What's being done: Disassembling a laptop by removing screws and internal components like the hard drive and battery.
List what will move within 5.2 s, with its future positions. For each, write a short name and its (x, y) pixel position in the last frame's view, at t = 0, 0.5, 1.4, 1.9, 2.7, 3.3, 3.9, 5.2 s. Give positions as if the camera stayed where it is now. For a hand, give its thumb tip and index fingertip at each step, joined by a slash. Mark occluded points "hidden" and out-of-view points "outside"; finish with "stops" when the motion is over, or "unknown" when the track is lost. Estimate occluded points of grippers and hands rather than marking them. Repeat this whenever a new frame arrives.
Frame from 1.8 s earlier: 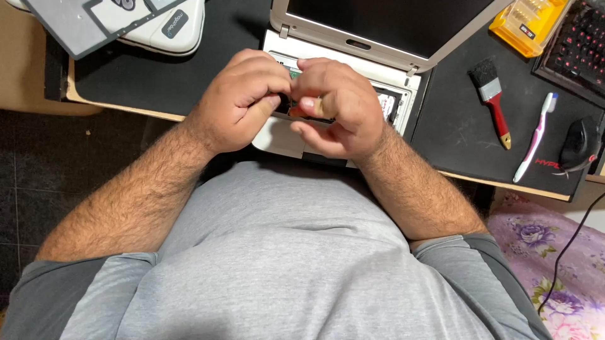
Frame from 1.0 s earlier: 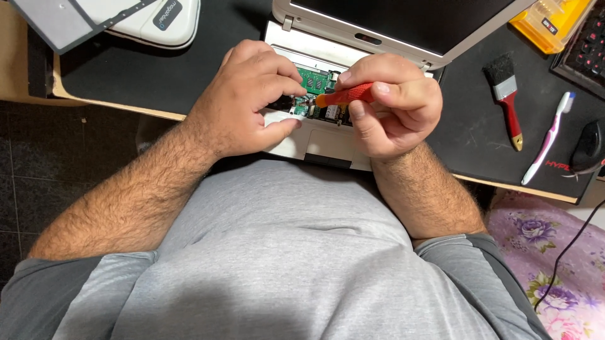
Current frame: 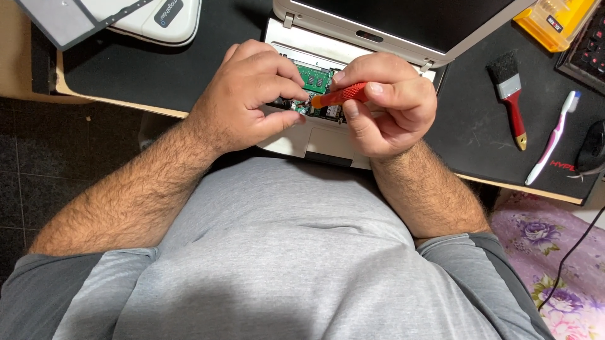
red and orange screwdriver: (337, 96) (336, 99) (336, 107) (335, 110) (423, 90) (509, 96) (495, 93) (370, 114)
left hand: (306, 118)/(304, 99) (302, 107)/(294, 109) (306, 110)/(298, 110) (304, 112)/(297, 111) (306, 121)/(302, 91) (296, 106)/(289, 92) (285, 88)/(284, 75) (295, 92)/(297, 88)
right hand: (352, 102)/(368, 91) (349, 103)/(365, 93) (343, 114)/(362, 106) (333, 121)/(359, 112) (439, 107)/(474, 97) (536, 103)/(571, 87) (518, 104)/(553, 92) (372, 123)/(383, 114)

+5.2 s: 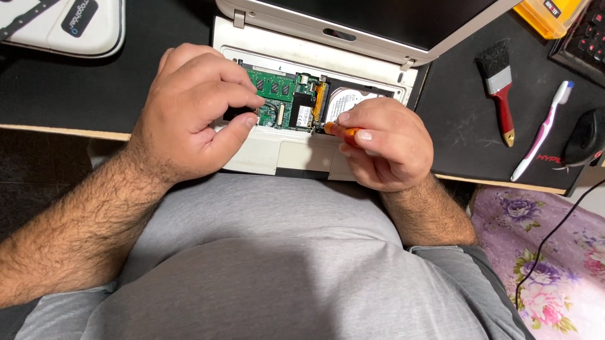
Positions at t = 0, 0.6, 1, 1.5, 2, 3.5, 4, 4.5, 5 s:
right hand: (347, 142)/(357, 135) (344, 143)/(353, 149) (331, 165)/(361, 153) (344, 156)/(351, 147) (359, 154)/(369, 141) (337, 152)/(352, 154) (325, 144)/(357, 146) (329, 139)/(361, 140) (341, 141)/(367, 134)

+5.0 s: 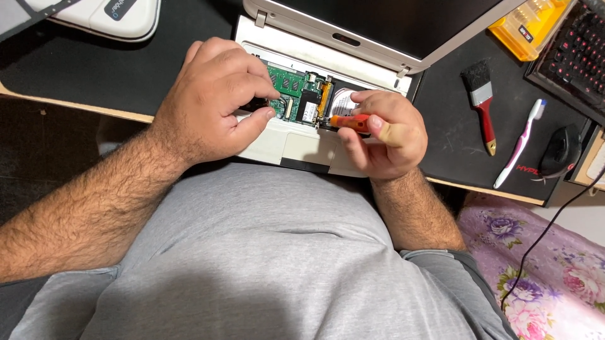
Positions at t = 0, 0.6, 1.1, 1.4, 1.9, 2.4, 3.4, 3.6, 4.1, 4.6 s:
red and orange screwdriver: (348, 122) (369, 121) (448, 115) (436, 120) (442, 127) (473, 127) (472, 132) (475, 133) (416, 121) (404, 122)
silver metal cover plate: (25, 13) (25, 13) outside outside outside (228, 72) (344, 103) (346, 102) (347, 102) (321, 97)
left hand: (271, 107)/(273, 97) (271, 108)/(273, 97) outside outside (107, 2)/outside (222, 124)/(223, 56) (314, 127)/(326, 107) (315, 121)/(332, 107) (332, 121)/(342, 112) (287, 169)/(304, 111)
right hand: (344, 130)/(369, 121) (379, 124)/(403, 115) (474, 115)/(495, 109) (461, 115)/(483, 114) (467, 121)/(488, 121) (501, 124)/(517, 121) (492, 130)/(506, 126) (489, 134)/(507, 127) (396, 120)/(406, 102) (376, 125)/(390, 109)

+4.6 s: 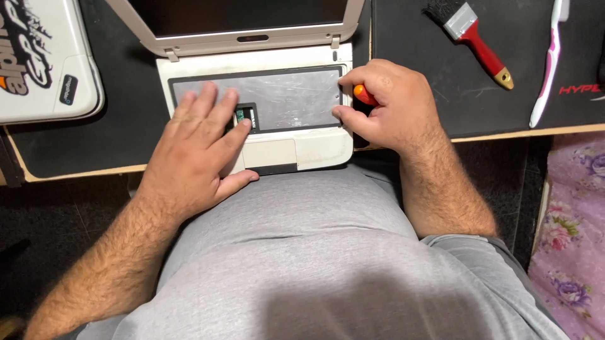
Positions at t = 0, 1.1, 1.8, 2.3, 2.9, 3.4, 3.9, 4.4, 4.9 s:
red and orange screwdriver: (363, 93) (347, 97) (342, 95) (323, 102) (326, 98) (400, 71) (400, 76) (362, 113) (360, 110)
silver metal cover plate: (260, 101) (262, 102) (259, 104) (260, 106) (259, 107) (262, 104) (248, 94) (230, 92) (222, 94)
left hand: (258, 177)/(250, 120) (255, 150)/(254, 130) (260, 143)/(252, 134) (261, 141)/(250, 132) (262, 143)/(250, 132) (271, 152)/(262, 127) (310, 175)/(327, 114) (308, 159)/(321, 119) (306, 152)/(308, 126)
right hand: (335, 107)/(342, 85) (348, 108)/(352, 99) (341, 101)/(356, 89) (333, 100)/(334, 97) (335, 95)/(336, 93) (402, 83)/(400, 66) (402, 83)/(398, 72) (359, 111)/(354, 103) (352, 104)/(350, 101)

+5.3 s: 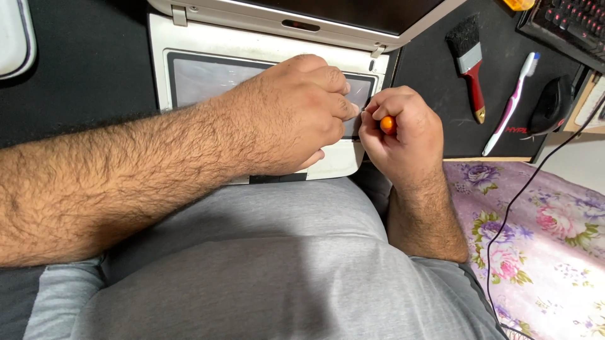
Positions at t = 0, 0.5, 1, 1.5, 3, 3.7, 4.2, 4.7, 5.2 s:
red and orange screwdriver: (388, 124) (397, 121) (393, 112) (387, 102) (418, 128) (404, 124) (394, 127) (402, 133) (406, 128)
left hand: (319, 158)/(325, 134) (319, 158)/(324, 136) (320, 156)/(324, 136) (319, 157)/(318, 137) (319, 161)/(350, 125) (319, 159)/(346, 127) (321, 159)/(354, 127) (321, 160)/(357, 129) (320, 154)/(337, 134)
right hand: (371, 116)/(382, 118) (374, 110)/(375, 107) (367, 109)/(372, 107) (367, 112)/(368, 109) (421, 134)/(452, 122) (406, 130)/(426, 120) (404, 137)/(415, 126) (389, 145)/(420, 144) (401, 136)/(425, 134)

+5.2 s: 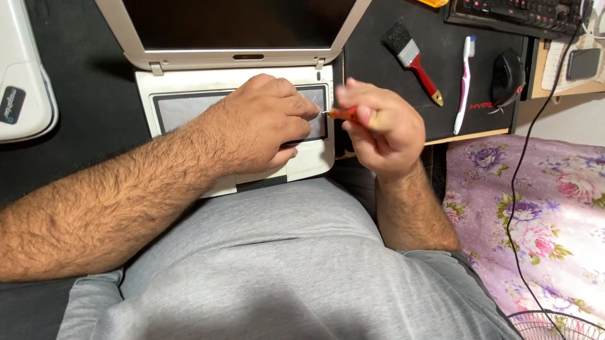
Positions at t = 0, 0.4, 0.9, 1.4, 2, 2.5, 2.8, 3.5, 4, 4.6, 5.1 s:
red and orange screwdriver: (345, 114) (348, 114) (346, 109) (342, 113) (361, 117) (383, 90) (374, 89) (373, 86) (368, 83) (382, 101) (398, 119)
silver metal cover plate: (206, 104) (206, 102) (208, 101) (205, 103) (243, 113) (243, 113) (243, 113) hidden hidden hidden hidden
small laptop with dark gray lid: (244, 72) (244, 72) (244, 72) (244, 72) (244, 72) (244, 72) (247, 84) (252, 109) (251, 105) (271, 111) (209, 167)
left hand: (295, 157)/(304, 137) (295, 155)/(304, 137) (295, 156)/(304, 136) (295, 155)/(305, 136) (280, 183)/(303, 139) (172, 186)/(97, 92) unknown
right hand: (346, 123)/(358, 114) (341, 123)/(364, 116) (351, 115)/(363, 108) (337, 112)/(357, 114) (349, 115)/(376, 111) (383, 94)/(394, 109) (381, 104)/(378, 104) (360, 97)/(368, 90) (341, 139)/(342, 107) (369, 171)/(346, 126) (301, 249)/(280, 234)

